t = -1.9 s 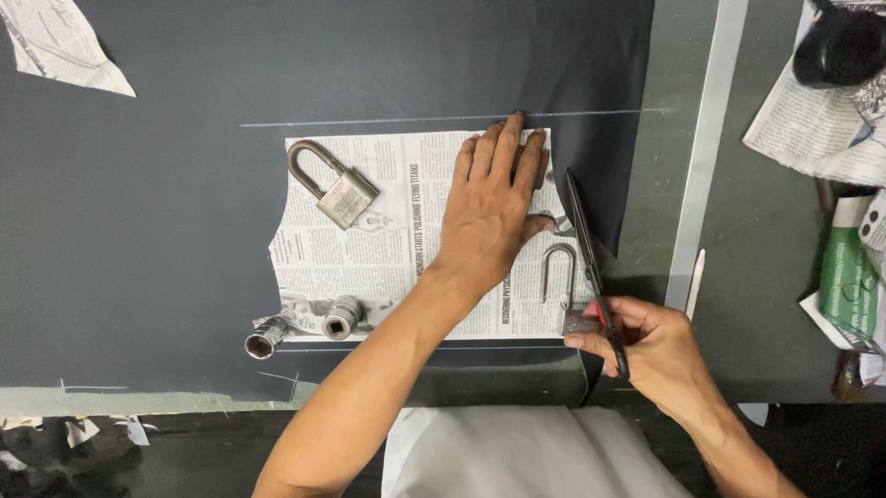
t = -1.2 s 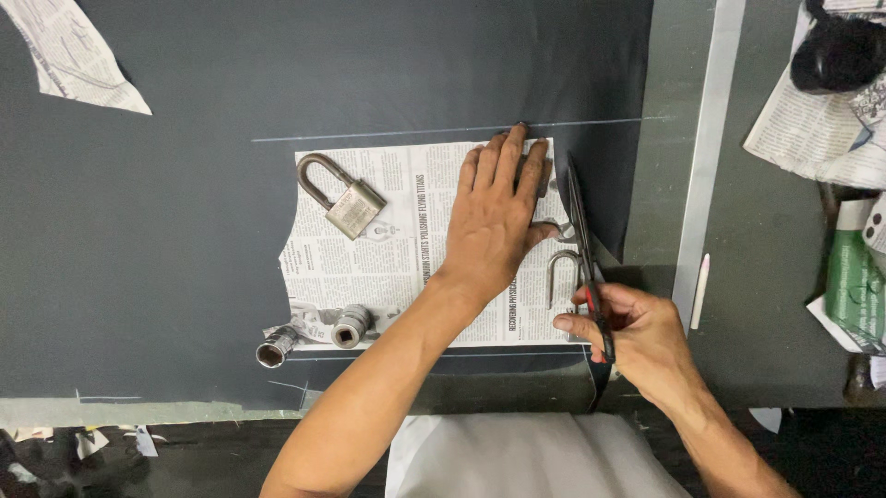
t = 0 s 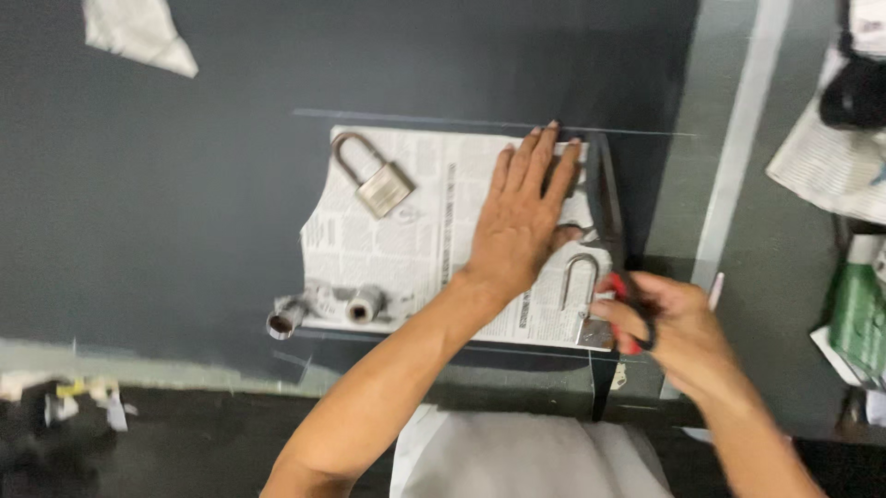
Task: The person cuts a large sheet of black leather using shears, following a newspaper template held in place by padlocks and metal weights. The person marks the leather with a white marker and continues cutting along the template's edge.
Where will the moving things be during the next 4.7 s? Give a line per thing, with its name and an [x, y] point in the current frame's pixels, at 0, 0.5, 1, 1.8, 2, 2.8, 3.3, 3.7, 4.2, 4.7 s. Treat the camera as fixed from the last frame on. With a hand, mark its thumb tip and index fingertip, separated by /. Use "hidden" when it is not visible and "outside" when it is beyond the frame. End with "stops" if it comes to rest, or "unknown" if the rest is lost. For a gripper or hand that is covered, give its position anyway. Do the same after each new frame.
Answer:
shears with red and black handles: [619, 266] [745, 370] [713, 355] [705, 359] [693, 354] [677, 360] [649, 357] [625, 355] [603, 356] [574, 356]
large black leather sheet: [235, 187] [235, 187] [224, 324] [223, 319] [220, 321] [225, 322] [227, 326] stops
left hand: [584, 234]/[578, 133] [582, 402]/[569, 390] [611, 400]/[588, 384] [609, 398]/[595, 386] [609, 398]/[599, 384] [612, 403]/[606, 392] [614, 405]/[608, 392] [617, 407]/[612, 394] [618, 406]/[612, 394] [610, 404]/[605, 397]
right hand: [597, 310]/[597, 294] [783, 429]/[769, 392] [755, 417]/[749, 379] [740, 423]/[739, 383] [729, 415]/[725, 377] [704, 420]/[696, 375] [679, 418]/[674, 372] [662, 417]/[660, 377] [640, 418]/[642, 378] [606, 418]/[609, 379]

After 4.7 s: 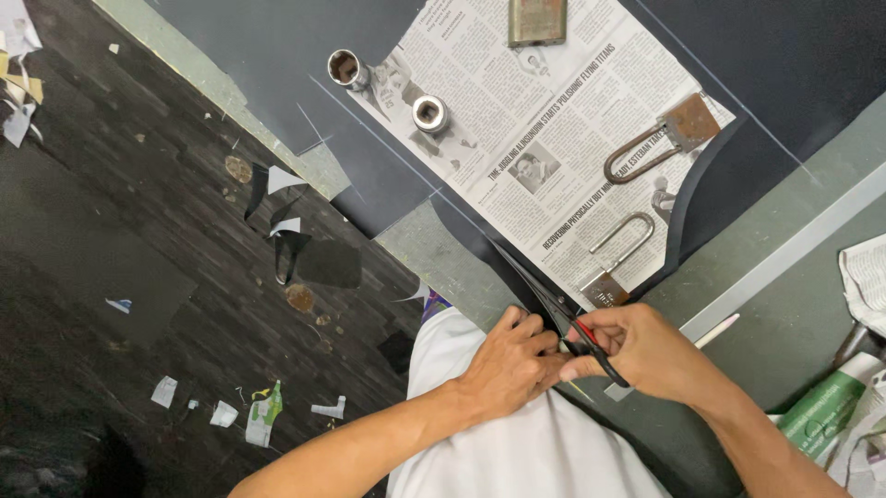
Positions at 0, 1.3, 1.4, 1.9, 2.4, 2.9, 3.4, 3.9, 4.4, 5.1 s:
shears with red and black handles: [562, 308] [502, 256] [496, 249] [478, 225] [453, 203] [430, 185] [412, 171] [401, 166] [403, 175] [390, 188]
large black leather sheet: [274, 50] [271, 42] [277, 46] [291, 54] [300, 64] [315, 68] [325, 62] [345, 48] outside outside
left hand: [561, 371]/[560, 362] [563, 383]/[564, 372] [564, 384]/[565, 372] [555, 379]/[557, 374] [549, 380]/[556, 374] [556, 384]/[560, 375] [565, 385]/[558, 374] [563, 382]/[571, 373] [292, 84]/[305, 73] [287, 64]/[317, 61]
right hand: [558, 373]/[575, 349] [501, 315]/[518, 296] [498, 309]/[517, 290] [479, 288]/[497, 270] [452, 264]/[468, 247] [423, 244]/[445, 228] [409, 230]/[430, 212] [396, 223]/[416, 209] [392, 233]/[415, 217] [369, 240]/[403, 231]

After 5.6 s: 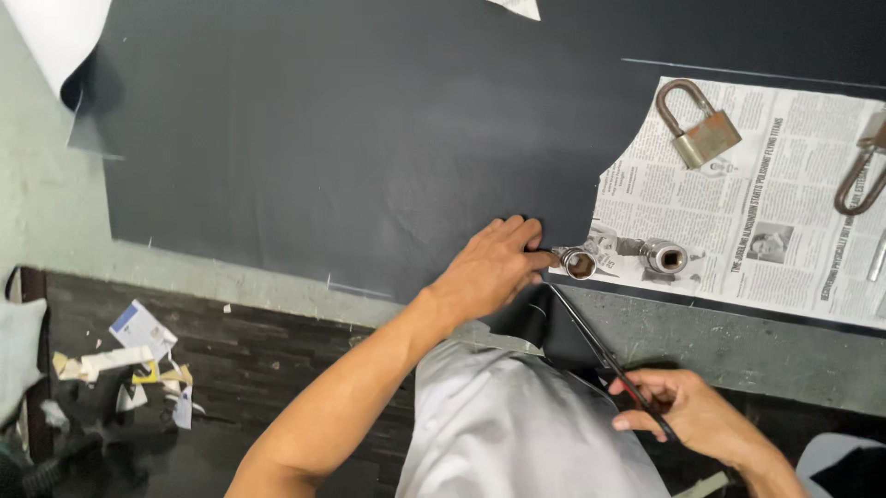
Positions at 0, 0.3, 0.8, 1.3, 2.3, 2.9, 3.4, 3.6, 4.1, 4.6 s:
shears with red and black handles: [606, 360] [648, 337] [653, 302] [650, 298] [639, 315] [567, 372] [527, 375] stops
left hand: [540, 285]/[558, 263] [536, 300]/[555, 256] [531, 300]/[551, 259] [534, 304]/[556, 263] [528, 288]/[556, 261] [504, 261]/[557, 255] [514, 262]/[555, 262] stops
right hand: [612, 418]/[616, 393] [668, 401]/[672, 373] [682, 363]/[680, 329] [677, 354]/[683, 325] [663, 371]/[672, 344] [557, 429]/[567, 407] [493, 417]/[507, 404] [490, 417]/[507, 406] [486, 411]/[500, 406] [483, 411]/[499, 401]

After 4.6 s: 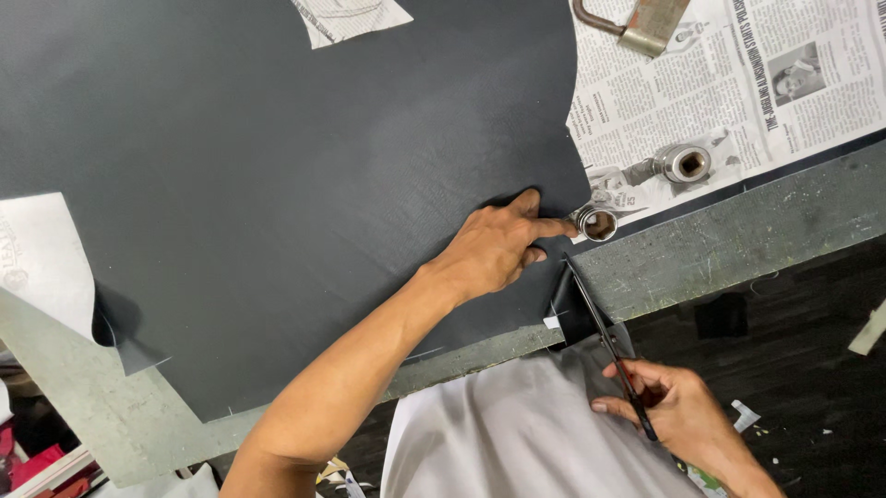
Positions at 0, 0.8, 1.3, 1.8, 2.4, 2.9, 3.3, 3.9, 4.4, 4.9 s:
shears with red and black handles: [609, 344] [607, 347] [603, 342] [598, 335] [591, 321] [589, 309] [619, 320] [623, 333] [628, 331] [573, 358]
large black leather sheet: [332, 173] [332, 173] [332, 173] [332, 173] [332, 173] [332, 173] [296, 180] [301, 174] [338, 147] [291, 109]
left hand: [539, 255]/[576, 234] [513, 284]/[575, 241] [523, 267]/[576, 236] [521, 304]/[580, 240] [524, 302]/[580, 241] [560, 318]/[524, 298] [535, 314]/[526, 315] [462, 183]/[455, 156] [535, 253]/[588, 202] [536, 328]/[518, 243]
right hand: [594, 404]/[604, 382] [592, 401]/[604, 379] [589, 398]/[603, 379] [577, 387]/[593, 368] [571, 373]/[586, 356] [571, 370]/[581, 350] [603, 380]/[618, 361] [627, 393]/[634, 367] [636, 397]/[636, 370] [551, 413]/[564, 397]

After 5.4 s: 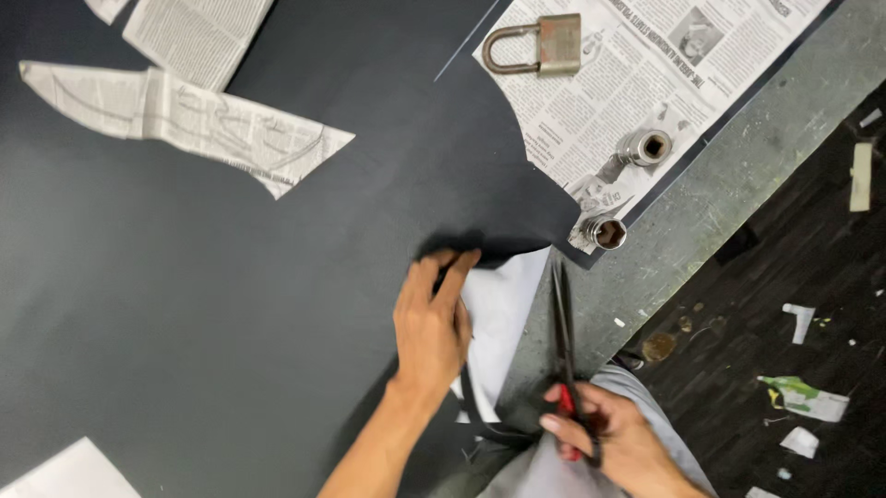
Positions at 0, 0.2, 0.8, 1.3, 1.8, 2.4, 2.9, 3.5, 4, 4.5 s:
shears with red and black handles: [566, 360] [532, 345] [507, 330] [504, 327] [505, 324] [510, 315] [513, 309] [521, 308] [537, 314] [553, 316]
large black leather sheet: [284, 277] [278, 265] [279, 233] [279, 239] [281, 239] [281, 239] [280, 240] [285, 245] [285, 255] [294, 270]
left hand: [449, 299]/[471, 254] [443, 264]/[475, 222] [436, 235]/[475, 204] [436, 235]/[472, 206] [434, 237]/[471, 206] [434, 237]/[470, 207] [434, 237]/[470, 209] [437, 237]/[471, 209] [435, 251]/[471, 214] [441, 265]/[472, 214]
right hand: [549, 424]/[550, 403] [500, 394]/[501, 385] [463, 362]/[466, 364] [458, 358]/[464, 365] [458, 353]/[464, 361] [463, 345]/[467, 355] [465, 340]/[470, 349] [476, 339]/[480, 350] [500, 352]/[504, 356] [524, 355]/[527, 361]

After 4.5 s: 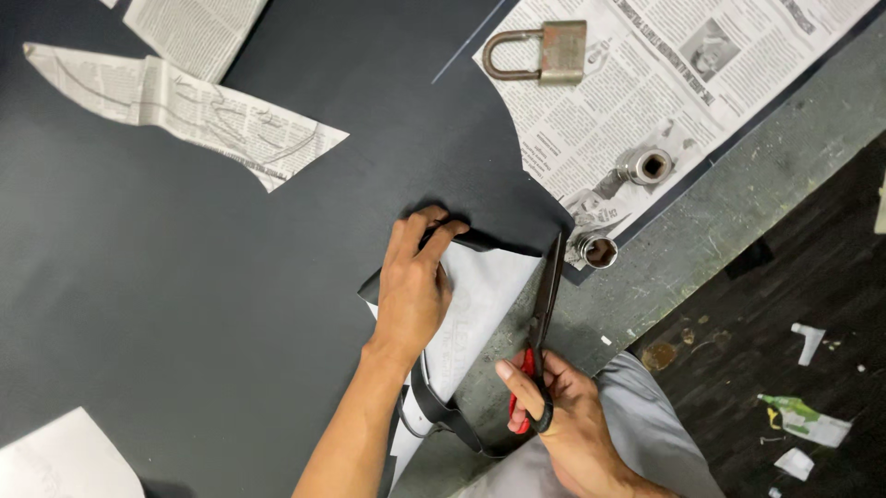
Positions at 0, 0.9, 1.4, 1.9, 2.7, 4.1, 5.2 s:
shears with red and black handles: [539, 332] [592, 327] [614, 309] [625, 293] [617, 271] [596, 244] [521, 273]
large black leather sheet: [277, 270] [301, 291] [313, 291] [313, 291] [313, 291] [313, 291] [276, 267]
left hand: [428, 273]/[461, 225] [479, 263]/[461, 234] [551, 244]/[479, 221] [550, 246]/[478, 219] [548, 246]/[480, 218] [571, 268]/[492, 241] [451, 303]/[433, 294]
right hand: [505, 370]/[509, 374] [577, 384]/[582, 381] [612, 375]/[624, 363] [629, 359]/[638, 343] [627, 337]/[636, 317] [609, 310]/[618, 290] [495, 331]/[505, 324]

